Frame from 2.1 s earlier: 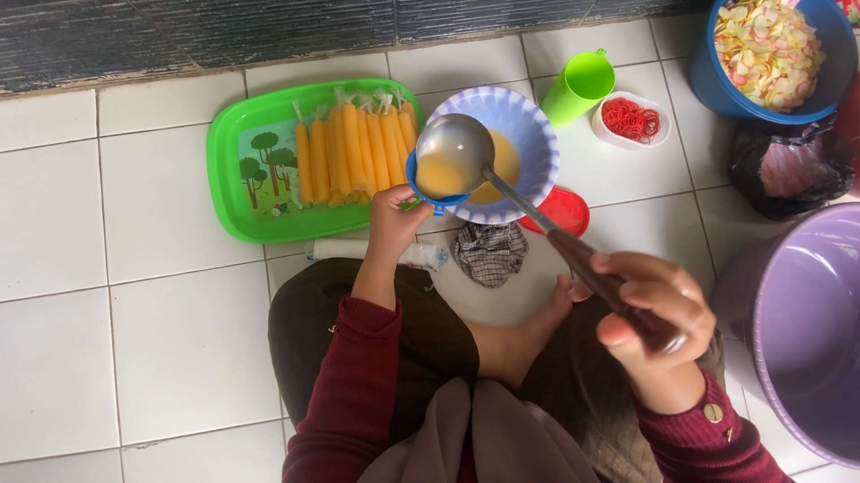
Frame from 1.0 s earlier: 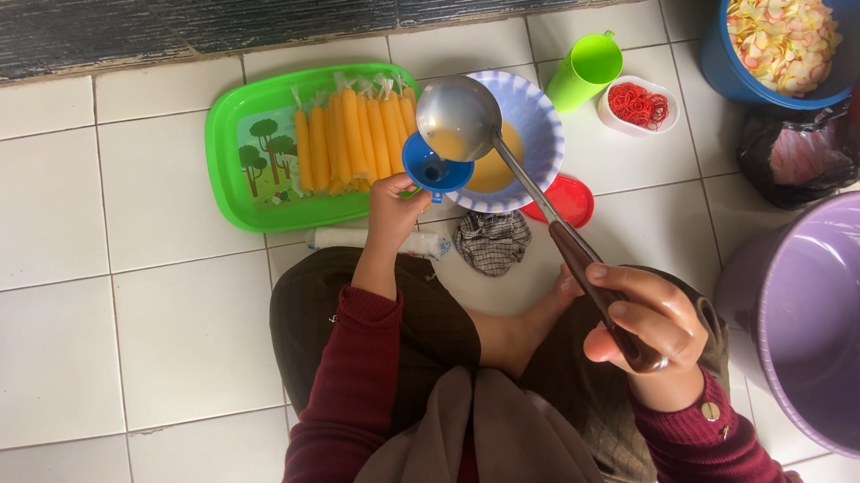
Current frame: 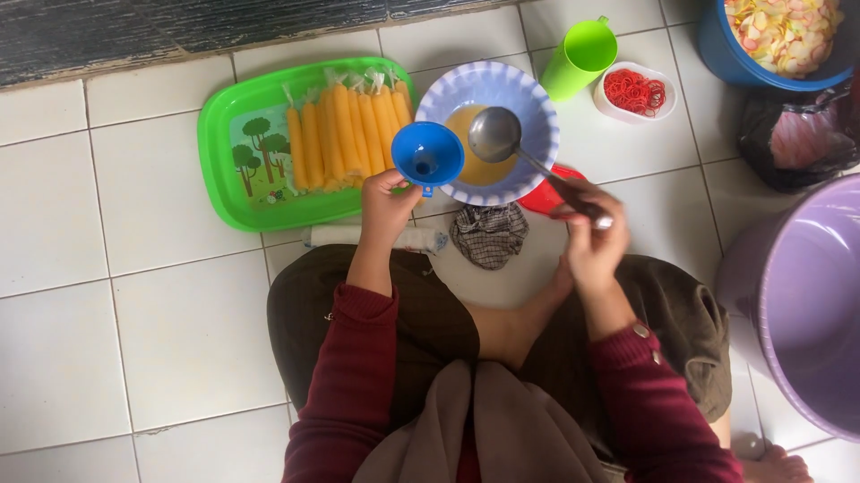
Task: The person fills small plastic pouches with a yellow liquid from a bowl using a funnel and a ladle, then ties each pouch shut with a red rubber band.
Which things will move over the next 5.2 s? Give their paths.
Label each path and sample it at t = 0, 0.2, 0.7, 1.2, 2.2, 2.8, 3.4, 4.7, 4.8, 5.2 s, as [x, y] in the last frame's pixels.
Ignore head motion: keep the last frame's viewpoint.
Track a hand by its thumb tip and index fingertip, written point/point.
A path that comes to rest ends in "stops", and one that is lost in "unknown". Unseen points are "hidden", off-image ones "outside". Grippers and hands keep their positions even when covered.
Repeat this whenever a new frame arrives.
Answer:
metal ladle with brown handle: [531, 161] [524, 157] [500, 161] stops
blue plastic funnel: [427, 154] [433, 163] [446, 176] [479, 160] [577, 228] stops
plastic pouch of yellow liquid: hidden hidden [422, 207] [438, 203] [478, 235] [569, 347] [702, 436] [610, 302] [623, 317] [634, 323]
left hand: [422, 187]/[428, 183] [424, 192]/[430, 192] [437, 196]/[443, 203] [450, 188]/[449, 180] [495, 221]/[495, 214] [627, 327]/[623, 330] outside/[810, 452] [705, 243]/[673, 252] [714, 258]/[671, 269] [752, 275]/[700, 306]
right hand: [578, 219]/[586, 203] [549, 202]/[556, 191] [485, 207]/[494, 175] [500, 185]/[500, 182] [468, 226]/[463, 219] [581, 292]/[555, 269] [743, 439]/[572, 425] [648, 201]/[671, 222] [659, 201]/[675, 226] [707, 197]/[682, 181]

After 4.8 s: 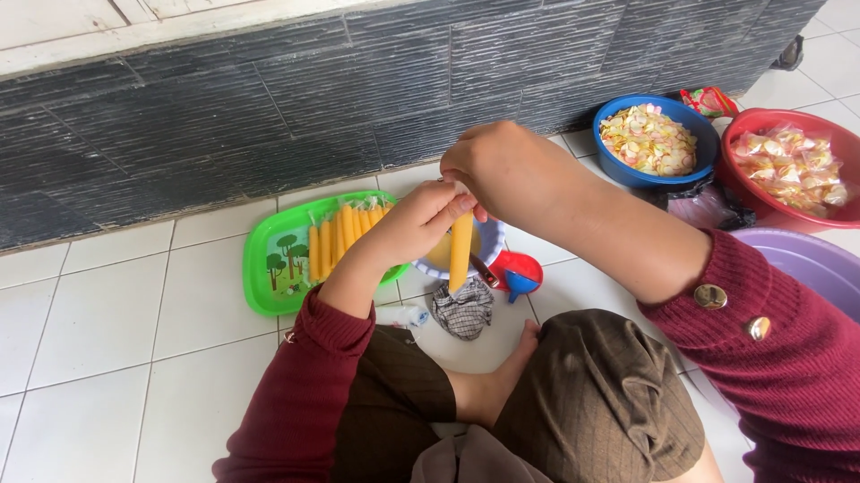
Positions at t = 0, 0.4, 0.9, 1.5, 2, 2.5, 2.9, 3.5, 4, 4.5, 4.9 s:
plastic pouch of yellow liquid: [461, 248] [459, 243] [458, 271] [410, 287] [370, 324] [404, 310] [406, 297] [402, 295] [384, 270] [456, 261] [456, 252]
checkered cloth: [462, 309] [462, 309] [462, 309] [462, 309] [459, 312] [466, 311] [459, 314] [463, 328] [458, 321] stops
left hand: [476, 198]/[477, 218] [484, 197]/[485, 227] [470, 203]/[460, 240] [430, 243]/[432, 261] [426, 303]/[425, 314] [455, 313]/[450, 326] [451, 315]/[444, 327] [455, 312]/[446, 324] [405, 235]/[409, 252] [454, 215]/[460, 235] [450, 211]/[464, 221]
right hand: [455, 183]/[471, 197] [467, 175]/[458, 171] [470, 312]/[434, 329] [430, 311]/[448, 298] [475, 313]/[480, 316] [462, 307]/[469, 307] [464, 318]/[462, 322] [471, 311]/[475, 324] [464, 330]/[488, 304] [453, 271]/[440, 283] [449, 268]/[468, 263]

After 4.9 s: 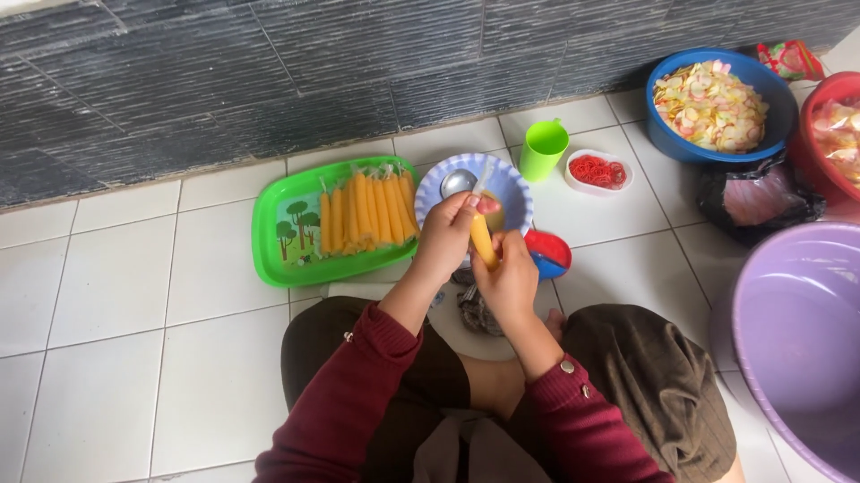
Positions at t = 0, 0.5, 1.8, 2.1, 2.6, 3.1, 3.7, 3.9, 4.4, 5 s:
plastic pouch of yellow liquid: [482, 239] [400, 215] [477, 260] [488, 274] [472, 285] [469, 283] [483, 283] [486, 282] [483, 273] [481, 269]
left hand: [479, 194]/[495, 207] [464, 217]/[466, 228] [465, 224]/[454, 236] [463, 240]/[453, 254] [469, 289]/[455, 290] [477, 281]/[463, 287] [465, 279]/[454, 285] [464, 280]/[464, 283] [468, 278]/[474, 263] [469, 269]/[473, 273]
right hand: [472, 254]/[494, 250] [485, 218]/[496, 242] [481, 222]/[481, 233] [471, 249]/[474, 255] [479, 281]/[470, 294] [471, 287]/[468, 286] [470, 285]/[467, 276] [475, 278]/[473, 274] [480, 266]/[477, 265] [470, 269]/[472, 264]

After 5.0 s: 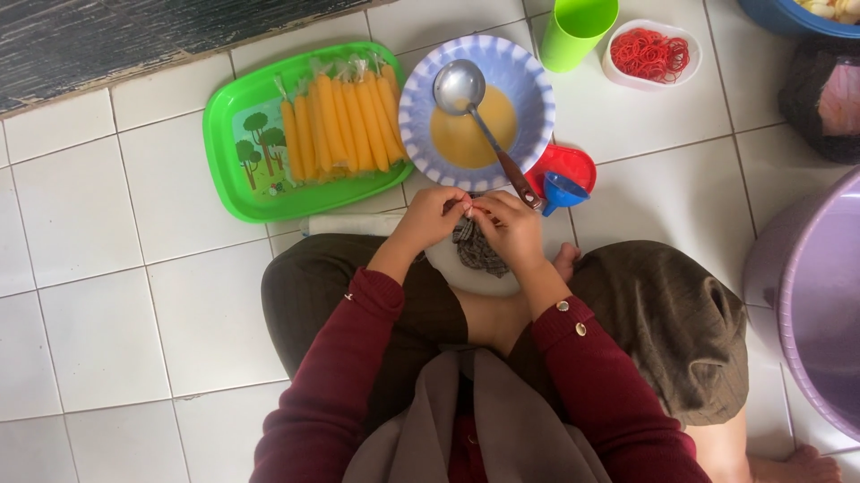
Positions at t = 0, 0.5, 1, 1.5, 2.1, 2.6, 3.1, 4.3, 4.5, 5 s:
plastic pouch of yellow liquid: [481, 211] [484, 212] hidden hidden hidden [327, 109] [340, 110] hidden hidden hidden
clear plastic pouch: hidden hidden hidden hidden hidden hidden hidden [486, 219] [494, 219] [423, 208]
left hand: [468, 203]/[472, 207] [478, 202]/[478, 211] [482, 199]/[469, 222] [491, 215]/[483, 223] [457, 204]/[448, 211] [316, 103]/[306, 96] [373, 158]/[370, 136] [489, 235]/[517, 237] [494, 242]/[518, 243] [394, 206]/[390, 156]
right hand: [468, 206]/[472, 200] [489, 209]/[487, 199] [491, 213]/[488, 208] [494, 212]/[496, 207] [454, 207]/[473, 200] [343, 125]/[347, 90] [441, 228]/[434, 223] [528, 113]/[498, 138] [482, 141]/[481, 164] [475, 203]/[464, 207]

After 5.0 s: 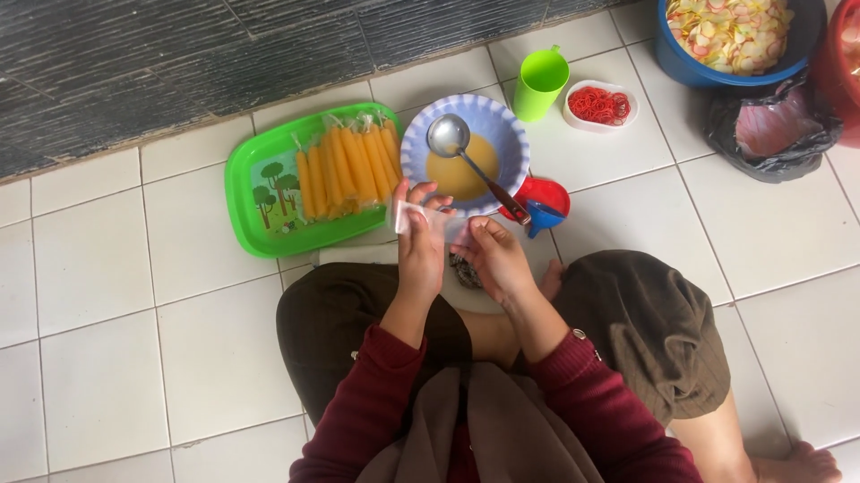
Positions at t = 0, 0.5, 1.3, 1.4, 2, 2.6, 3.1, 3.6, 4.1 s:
clear plastic pouch: [433, 223] [457, 210] [496, 188] [503, 194] [515, 223] [460, 233] [457, 215] [477, 236] [472, 223]
left hand: [413, 214]/[407, 178] [414, 233]/[386, 186] [503, 226]/[518, 236] [504, 224]/[514, 246] [517, 269]/[516, 297] [474, 259]/[455, 205] [405, 218]/[414, 210] [477, 232]/[482, 226] [477, 225]/[474, 215]
right hand: [474, 221]/[465, 225] [474, 164]/[445, 183] [487, 95]/[493, 120] [482, 88]/[501, 130] [519, 94]/[514, 137] [456, 202]/[479, 196] [500, 184]/[504, 193] [482, 199]/[481, 205] [550, 221]/[545, 215]

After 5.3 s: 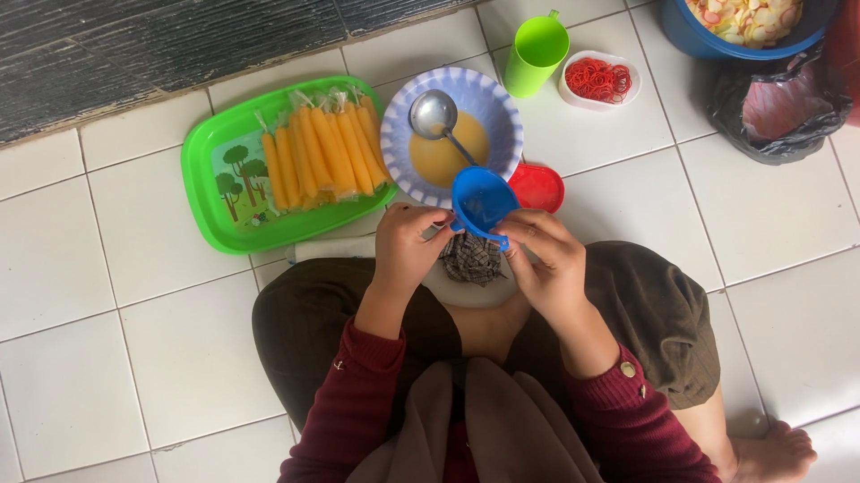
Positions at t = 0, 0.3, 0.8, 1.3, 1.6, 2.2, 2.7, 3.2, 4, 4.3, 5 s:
metal ladle with brown handle: [461, 149] [461, 149] [461, 149] [466, 147] [493, 136] [493, 119] [518, 138] [526, 178] [556, 106] [560, 142] [569, 275]
blue plastic funnel: [485, 203] [494, 197] [455, 211] [379, 186] [399, 185] [418, 175] [429, 184] [424, 180] [438, 154] [442, 160] [430, 183]
clear plastic pouch: [447, 228] [456, 223] [427, 236] [408, 230] [419, 229] [423, 230] [425, 241] [421, 234] [432, 208] [437, 208] [444, 244]
left hand: [460, 222]/[455, 219] [460, 224]/[453, 214] [455, 227]/[451, 226] [395, 205]/[390, 203] [416, 203]/[407, 203] [430, 189]/[406, 175] [430, 187]/[420, 180] [426, 185]/[423, 180] [435, 181]/[423, 171] [446, 182]/[439, 167] [437, 200]/[406, 238]
right hand: [502, 232]/[495, 231] [508, 229]/[501, 225] [475, 239]/[465, 237] [505, 190]/[511, 198] [511, 157]/[517, 149] [490, 147]/[493, 131] [534, 172]/[532, 157] [610, 158]/[599, 162] [741, 64]/[719, 75] [767, 169]/[744, 145] outside

